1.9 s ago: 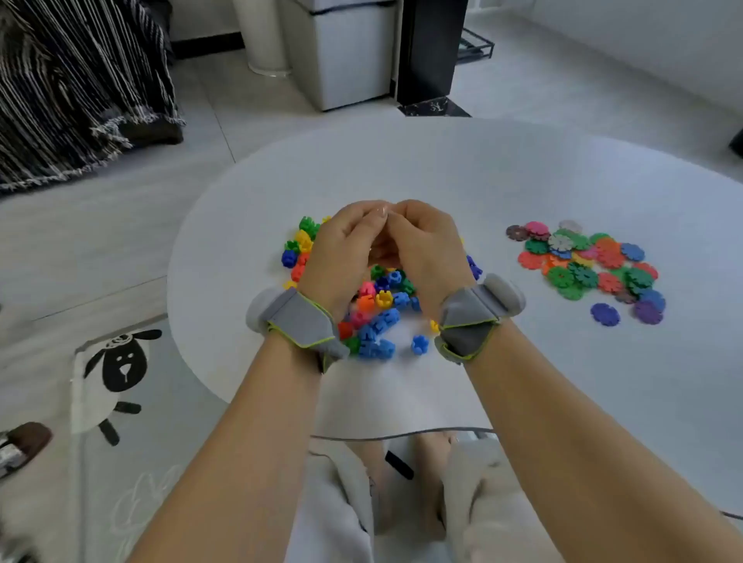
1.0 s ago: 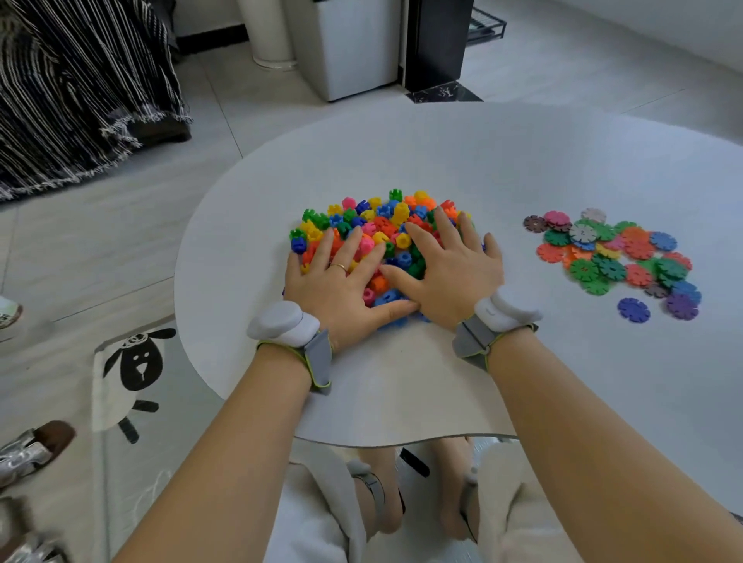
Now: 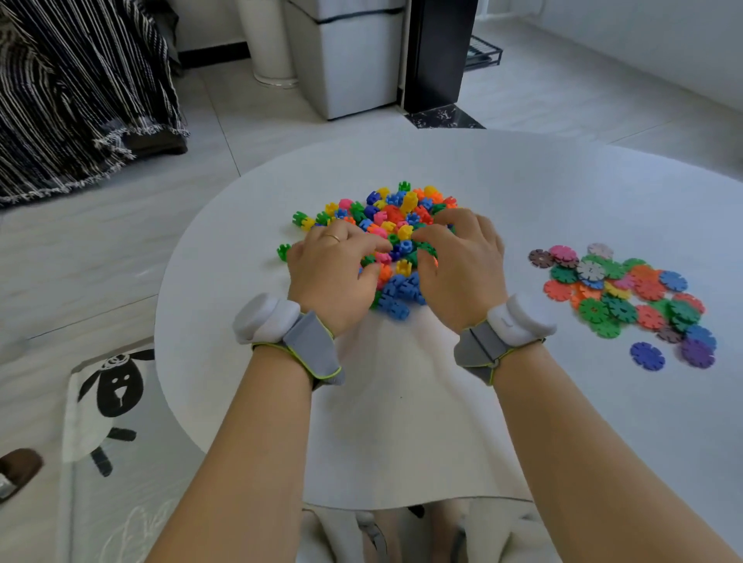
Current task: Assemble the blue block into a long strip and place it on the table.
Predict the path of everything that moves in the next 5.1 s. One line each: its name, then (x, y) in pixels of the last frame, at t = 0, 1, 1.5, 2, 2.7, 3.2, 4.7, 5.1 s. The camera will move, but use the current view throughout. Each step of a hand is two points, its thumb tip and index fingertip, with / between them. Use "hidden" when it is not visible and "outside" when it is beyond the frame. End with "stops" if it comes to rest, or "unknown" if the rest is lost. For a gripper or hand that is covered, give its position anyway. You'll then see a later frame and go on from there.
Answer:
blue block strip: hidden (376, 298) (389, 286) (390, 283) (393, 284) (398, 283) (367, 276) (373, 272)
small blue block: hidden (413, 307) (406, 288) hidden hidden hidden hidden hidden
small blue block: hidden hidden hidden hidden hidden hidden (387, 286) (390, 258)
left hand: (378, 255)/(389, 239) (371, 303)/(374, 277) (384, 291)/(385, 273) (389, 291)/(387, 271) (393, 291)/(394, 271) (393, 292)/(395, 268) (366, 286)/(366, 259) (368, 282)/(369, 255)
right hand: (427, 253)/(418, 239) (397, 308)/(403, 291) (408, 298)/(395, 276) (409, 273)/(404, 264) (409, 273)/(404, 271) (411, 271)/(404, 265) (377, 283)/(387, 273) (396, 256)/(390, 247)

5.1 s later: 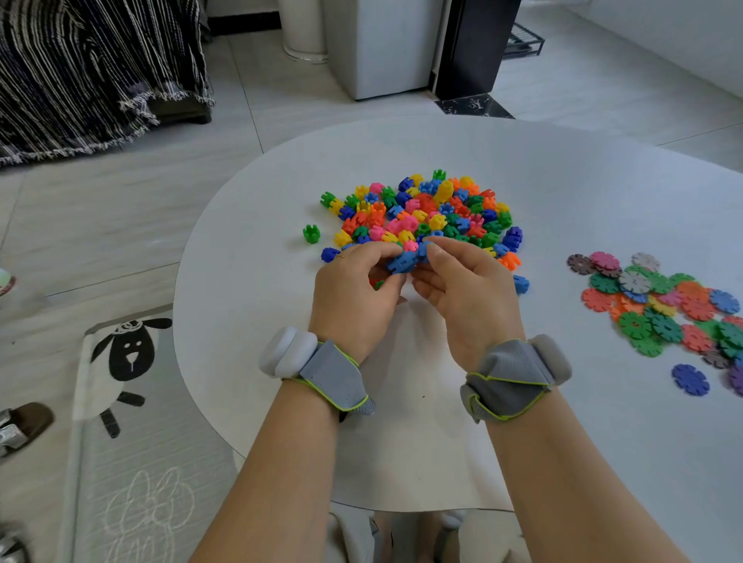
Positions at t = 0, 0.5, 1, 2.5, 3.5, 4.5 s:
blue block strip: (403, 262) (408, 263) (407, 265) (405, 261) (419, 262) (400, 268)
small blue block: hidden hidden hidden (446, 282) (439, 254) hidden
right hand: (430, 248)/(424, 238) (430, 251)/(429, 251) (423, 257)/(422, 253) (443, 279)/(441, 257) (449, 248)/(435, 240) (446, 255)/(433, 254)

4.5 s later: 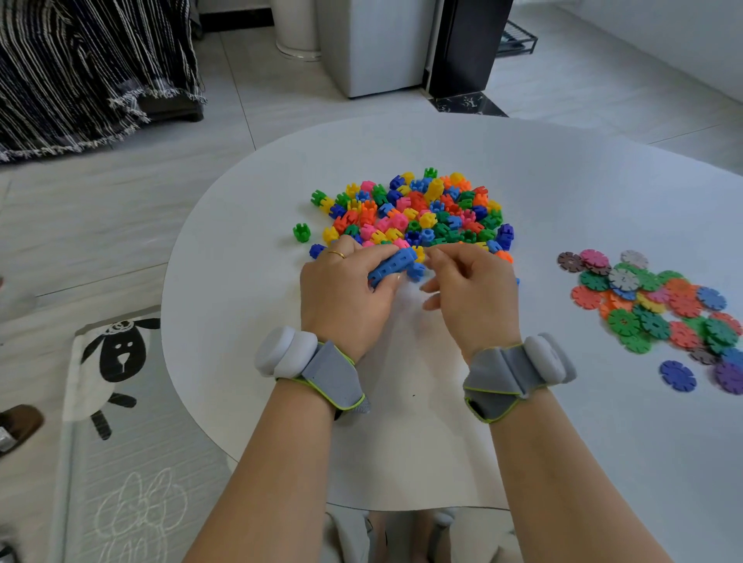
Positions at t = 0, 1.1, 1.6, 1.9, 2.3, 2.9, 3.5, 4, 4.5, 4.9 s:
blue block strip: (391, 267) (398, 265) (398, 268) (381, 263) (376, 261) (397, 265) (406, 265) stops
small blue block: (416, 272) (422, 250) hidden hidden hidden hidden hidden hidden hidden hidden
small blue block: hidden hidden hidden hidden (460, 268) (449, 276) (434, 249) hidden hidden hidden
left hand: (399, 271)/(396, 242) (402, 270)/(394, 246) (405, 272)/(400, 250) (386, 270)/(380, 247) (379, 269)/(373, 244) (398, 272)/(393, 248) (400, 271)/(397, 246) (405, 277)/(399, 253) stops
right hand: (437, 253)/(424, 253) (432, 245)/(421, 236) (427, 248)/(417, 240) (439, 250)/(426, 238) (446, 266)/(447, 238) (442, 277)/(440, 263) (444, 247)/(440, 235) (442, 249)/(437, 240) stops

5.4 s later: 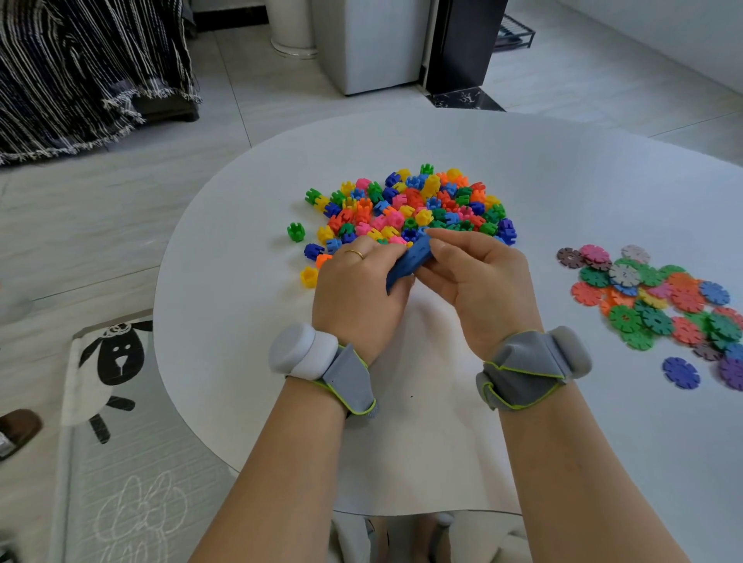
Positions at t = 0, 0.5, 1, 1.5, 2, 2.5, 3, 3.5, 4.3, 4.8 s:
blue block strip: (407, 261) (401, 263) (400, 265) (401, 264) (378, 264) (383, 261) (384, 261) (400, 265) (410, 265) (421, 268)
left hand: (410, 270)/(405, 247) (400, 271)/(396, 243) (401, 268)/(395, 239) (397, 273)/(395, 246) (374, 270)/(368, 243) (378, 271)/(375, 245) (380, 268)/(376, 242) (394, 273)/(394, 246) (405, 277)/(402, 252) (419, 271)/(420, 247)
right hand: (433, 246)/(426, 235) (421, 259)/(433, 236) (429, 249)/(430, 245) (428, 245)/(420, 243) (446, 255)/(433, 238) (437, 250)/(428, 216) (423, 252)/(430, 245) (435, 242)/(430, 242) (443, 241)/(432, 240) (457, 253)/(439, 245)

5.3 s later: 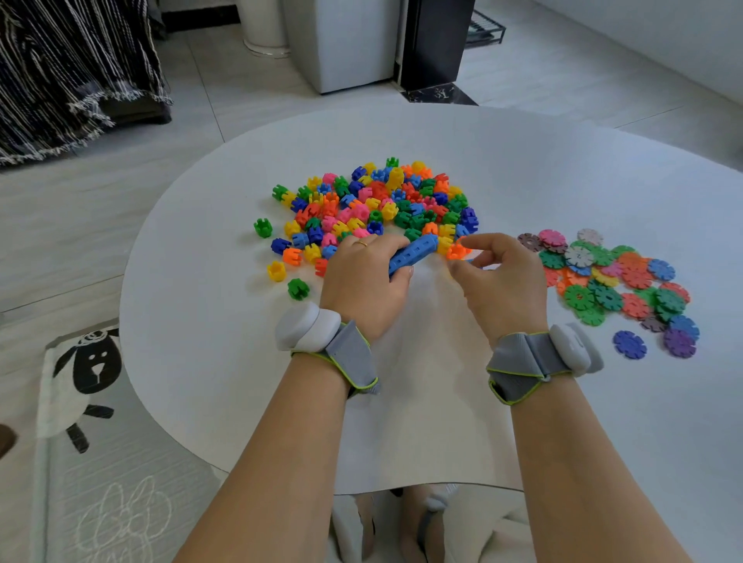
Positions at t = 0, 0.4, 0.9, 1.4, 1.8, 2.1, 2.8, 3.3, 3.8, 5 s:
small blue block: hidden (475, 265) (452, 247) (447, 249) hidden hidden hidden hidden hidden hidden
small blue block: hidden hidden hidden hidden hidden (460, 228) (458, 228) (448, 234) (433, 233) (432, 231)
right hand: (452, 256)/(454, 238) (466, 271)/(462, 247) (468, 251)/(458, 238) (458, 245)/(448, 236) (457, 242)/(449, 235) (448, 245)/(441, 241) (466, 220)/(469, 215) (439, 236)/(457, 229) (437, 234)/(448, 225) (440, 225)/(432, 216)

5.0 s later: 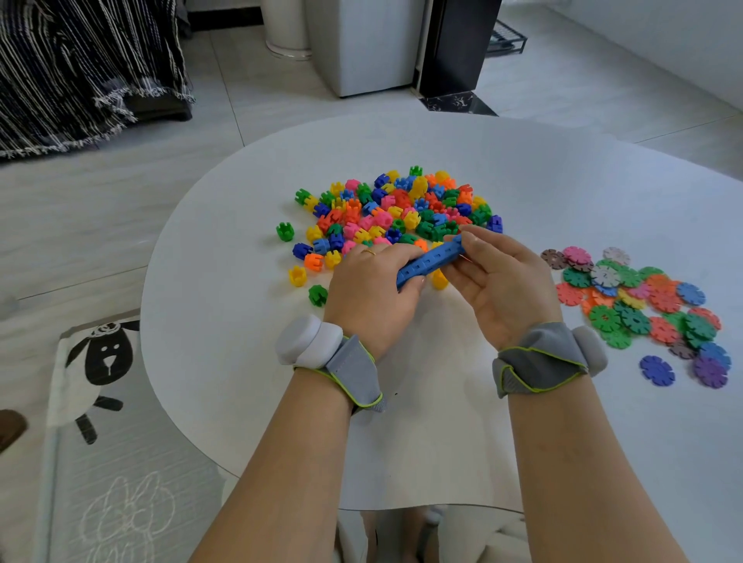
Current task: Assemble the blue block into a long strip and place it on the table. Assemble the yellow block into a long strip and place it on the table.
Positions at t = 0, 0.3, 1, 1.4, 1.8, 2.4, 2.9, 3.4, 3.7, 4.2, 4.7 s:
blue block strip: (428, 261) (427, 260) (360, 251) (261, 260) (246, 269) (247, 277) (247, 283) stops
small green block: (318, 295) (318, 295) (318, 295) (318, 295) (318, 295) (347, 278) (386, 262) hidden hidden hidden hidden
small yellow block: (297, 276) (297, 276) (297, 276) (297, 276) (297, 276) (298, 273) (310, 271) (322, 270) (329, 269) (356, 270) (374, 274)
small yellow block: hidden hidden hidden hidden hidden (337, 261) (337, 261) (347, 267) (355, 260) (369, 265) (386, 268)
left hand: (418, 269)/(422, 244) (416, 268)/(418, 245) (370, 265)/(363, 246) (273, 270)/(267, 259) (257, 269)/(247, 261) (298, 268)/(293, 251) (318, 267)/(320, 233) (321, 271)/(322, 243) (329, 265)/(326, 253) (356, 271)/(360, 251) (376, 271)/(384, 256)
right hand: (465, 238)/(457, 228) (466, 234)/(451, 232) (410, 235)/(397, 235) (339, 248)/(325, 242) (316, 266)/(315, 260) (345, 279)/(340, 270) (391, 265)/(387, 243) (346, 265)/(346, 240) (351, 264)/(357, 248) (374, 266)/(372, 257) (390, 271)/(388, 260)

